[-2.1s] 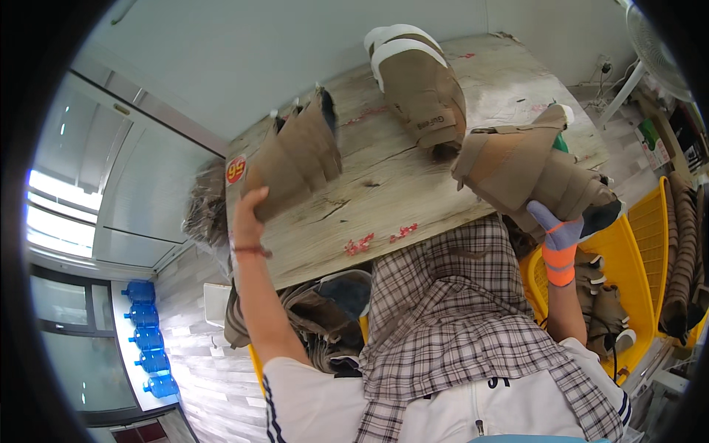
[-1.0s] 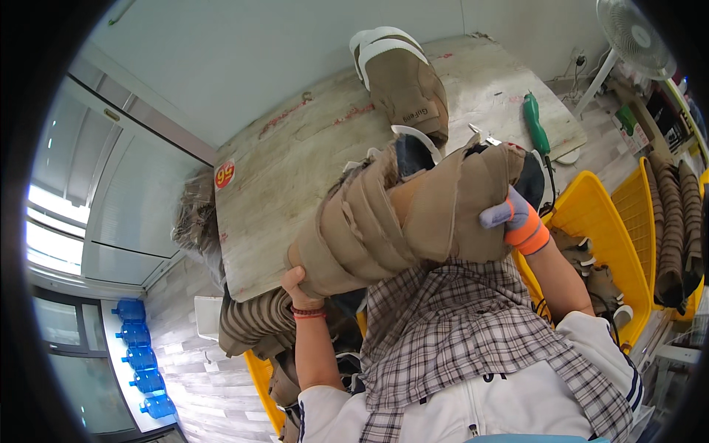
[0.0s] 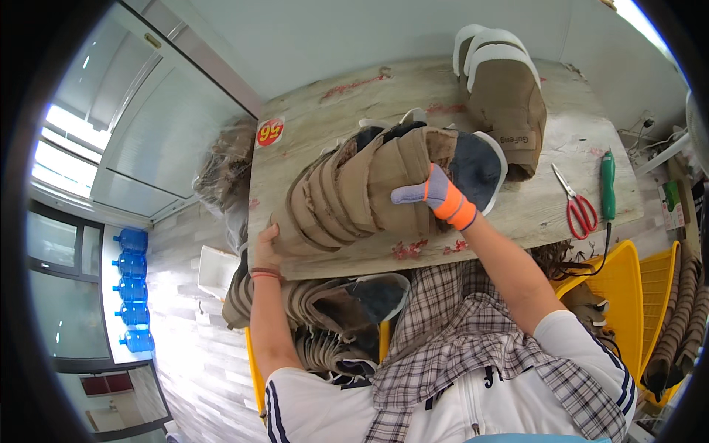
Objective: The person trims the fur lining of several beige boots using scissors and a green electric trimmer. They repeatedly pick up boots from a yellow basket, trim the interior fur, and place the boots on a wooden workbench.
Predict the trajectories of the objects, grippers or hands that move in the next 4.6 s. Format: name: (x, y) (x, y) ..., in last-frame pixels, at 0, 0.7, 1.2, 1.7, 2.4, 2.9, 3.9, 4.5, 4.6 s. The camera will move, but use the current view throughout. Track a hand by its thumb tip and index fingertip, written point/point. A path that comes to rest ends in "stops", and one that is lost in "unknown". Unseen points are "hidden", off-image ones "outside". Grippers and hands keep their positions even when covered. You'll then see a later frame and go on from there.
stack of nested beige boot uppers: (316, 208) (306, 198) (294, 192) (294, 192) (294, 192) (294, 192) (294, 192) (300, 193) (302, 190)
stack of nested beige boot uppers: (415, 177) (397, 169) (413, 172) (413, 172) (413, 172) (397, 166) (365, 181) (380, 174) (381, 173)
stack of beige boot uppers with white trim: (502, 102) (502, 102) (502, 102) (491, 109) (559, 150) (552, 194) (487, 160) (485, 179) (485, 179)
left hand: (273, 225)/(286, 210) (268, 213)/(279, 203) (275, 236)/(262, 228) (547, 216)/(539, 179) (531, 158)/(527, 141) (444, 171)/(434, 159) (317, 138)/(311, 137) (266, 226)/(271, 211) (271, 219)/(274, 202)
right hand: (397, 199)/(389, 173) (373, 197)/(367, 171) (516, 148)/(506, 141) (522, 107)/(514, 88) (592, 147)/(576, 122) (528, 197)/(538, 178) (515, 162)/(522, 153) (350, 220)/(365, 195) (351, 216)/(366, 194)

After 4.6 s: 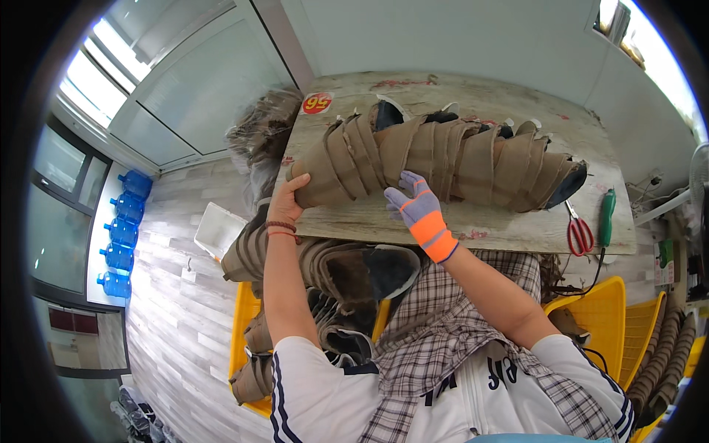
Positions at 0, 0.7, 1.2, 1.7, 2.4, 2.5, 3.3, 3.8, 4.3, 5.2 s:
stack of nested beige boot uppers: (338, 162) (342, 174) (341, 181) (352, 178) (362, 181) (362, 181) (367, 191) (374, 182) stops
stack of nested beige boot uppers: (423, 157) (430, 158) (436, 163) (440, 165) (452, 163) (449, 162) (442, 175) (445, 164) stops
stack of beige boot uppers with white trim: (518, 168) (518, 168) (518, 168) (518, 168) (518, 168) (518, 168) (518, 168) (518, 168) (518, 168) (578, 194)
left hand: (306, 176)/(311, 163) (305, 179)/(316, 161) (297, 188)/(308, 172) (310, 178)/(329, 162) (318, 203)/(330, 188) (319, 201)/(331, 185) (328, 212)/(344, 190) (334, 185)/(313, 169) (382, 176)/(397, 152) (453, 174)/(473, 150)
right hand: (387, 189)/(401, 176) (422, 188)/(435, 190) (446, 188)/(456, 192) (428, 200)/(435, 202) (471, 174)/(488, 155) (457, 174)/(473, 152) (445, 180)/(438, 164) (446, 165)/(481, 139) (535, 214)/(555, 200) (532, 219)/(550, 205)

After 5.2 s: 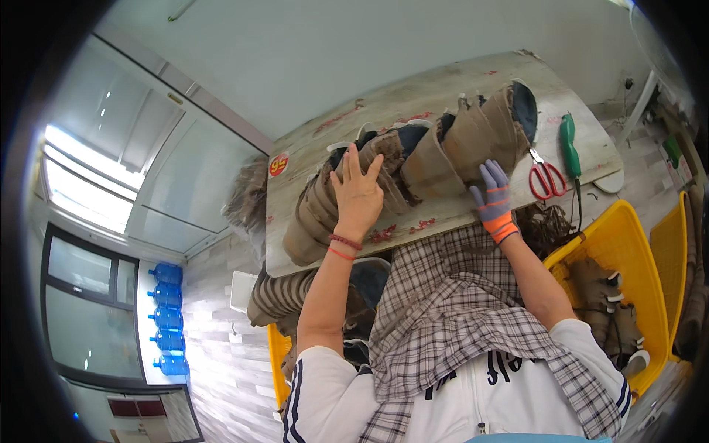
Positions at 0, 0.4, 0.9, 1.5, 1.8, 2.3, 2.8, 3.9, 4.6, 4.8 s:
stack of nested beige boot uppers: (374, 177) (374, 177) (374, 177) (378, 175) (373, 172) (374, 173) (372, 182) (357, 173) stops
stack of beige boot uppers with white trim: (471, 144) (472, 143) (472, 141) (470, 142) (471, 140) (463, 143) (451, 137) (437, 142) (418, 146) (415, 150)
fur-lined beige boot upper with navy toe: hidden hidden hidden hidden hidden hidden hidden (468, 127) (480, 111) (497, 115)
left hand: (372, 184)/(378, 157) (375, 172)/(362, 153) (341, 180)/(322, 167) (360, 169)/(336, 170) (385, 157)/(345, 143) (382, 161)/(356, 143) (382, 169)/(366, 142) (400, 167)/(419, 145) (408, 171)/(419, 150) (409, 170)/(420, 149)
right hand: (477, 186)/(483, 165) (483, 165)/(495, 152) (451, 166)/(470, 155) (438, 171)/(465, 153) (448, 160)/(472, 151) (442, 163)/(459, 156) (432, 154)/(454, 143) (404, 181)/(424, 160) (471, 134)/(481, 114) (492, 128)/(505, 112)

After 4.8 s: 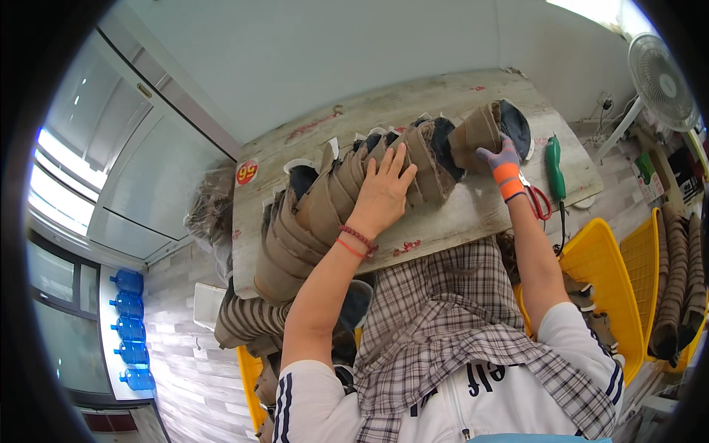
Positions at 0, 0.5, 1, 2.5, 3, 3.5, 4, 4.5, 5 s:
stack of nested beige boot uppers: (288, 241) (288, 241) (288, 241) (288, 241) (288, 241) (288, 241) (288, 241) (286, 258) (262, 265)
stack of nested beige boot uppers: (341, 190) (341, 190) (341, 190) (341, 190) (341, 190) (341, 190) (341, 190) (343, 195) (335, 210)
stack of beige boot uppers with white trim: (415, 164) (415, 164) (415, 164) (415, 164) (415, 164) (415, 164) (415, 164) (398, 170) (381, 174)
fur-lined beige boot upper with navy toe: (490, 135) (481, 136) (501, 120) (529, 112) stops
left hand: (397, 189)/(412, 167) (396, 189)/(411, 168) (395, 190)/(410, 168) (286, 239)/(286, 207) (335, 184)/(303, 186) (345, 187)/(358, 169) (378, 176)/(404, 151) (262, 289)/(262, 279) (251, 260)/(263, 241)
right hand: (481, 147)/(496, 132) (477, 147)/(495, 134) (491, 128)/(507, 116) (447, 183)/(449, 176) (444, 185)/(446, 179) (439, 188)/(442, 182) (436, 187)/(438, 181) (386, 176)/(397, 176) (388, 171)/(373, 159)

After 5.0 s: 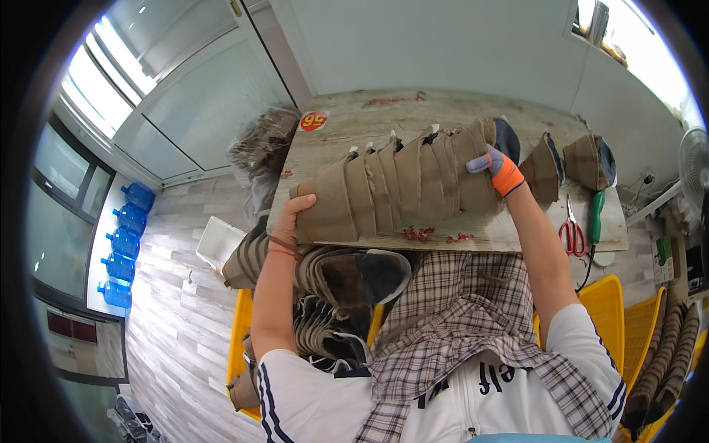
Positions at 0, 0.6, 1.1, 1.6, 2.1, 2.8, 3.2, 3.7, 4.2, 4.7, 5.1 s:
stack of nested beige boot uppers: (338, 202) (377, 241) (327, 273) (227, 336) (268, 312) (276, 309) (285, 299) hidden hidden hidden hidden
stack of nested beige boot uppers: (415, 179) (436, 211) (406, 231) (299, 299) (317, 320) (329, 322) (334, 310) hidden hidden hidden hidden
stack of beige boot uppers with white trim: (479, 161) (486, 178) (468, 192) (382, 257) (361, 330) (366, 332) (363, 327) hidden hidden hidden hidden
short stack of beige boot uppers: (581, 395) (581, 395) (581, 395) (581, 395) (581, 395) (581, 395) (581, 395) (581, 395) (581, 395) (581, 396) (583, 375)
left hand: (311, 198)/(326, 186) (314, 273)/(337, 248) (321, 300)/(335, 254) (203, 348)/(202, 324) (249, 335)/(236, 321) (337, 316)/(318, 293) (331, 322)/(313, 291) (469, 291)/(489, 266) (531, 306)/(545, 306) (533, 302)/(541, 303) (527, 307)/(540, 306)
right hand: (469, 164)/(457, 148) (477, 178)/(458, 161) (483, 183)/(470, 169) (346, 301)/(330, 267) (316, 351)/(318, 344) (350, 370)/(344, 367) (373, 352)/(367, 338) (580, 322)/(573, 322) (553, 401)/(543, 404) (580, 411)/(577, 408) (583, 377)/(582, 371)

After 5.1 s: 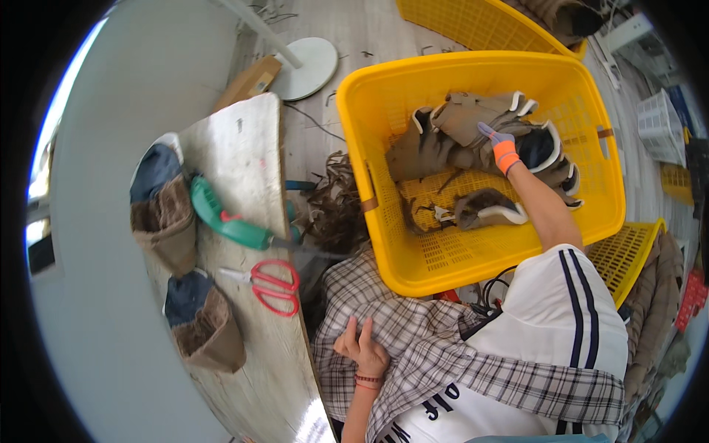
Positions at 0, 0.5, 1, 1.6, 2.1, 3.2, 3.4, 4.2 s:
short stack of beige boot uppers: (487, 125) (318, 195) (213, 341) (201, 363) (191, 366) (196, 361) (197, 366) (199, 352)
stack of white-trimmed beige boot uppers: (421, 150) (421, 150) (421, 150) (442, 135) (441, 144) (444, 132) (448, 135) (455, 112)
left hand: (368, 339)/(369, 321) (354, 342)/(311, 353) (249, 365)/(246, 361) (259, 400)/(254, 397) (253, 404)/(252, 402) (250, 396)/(253, 393) (253, 401)/(258, 399) (255, 384)/(257, 381)
right hand: (489, 126)/(481, 123) (363, 254)/(349, 211) (233, 367)/(213, 345) (502, 151)/(492, 136) (478, 147)/(470, 143) (424, 151)/(440, 162) (411, 146)/(433, 159) (491, 113)/(479, 110)

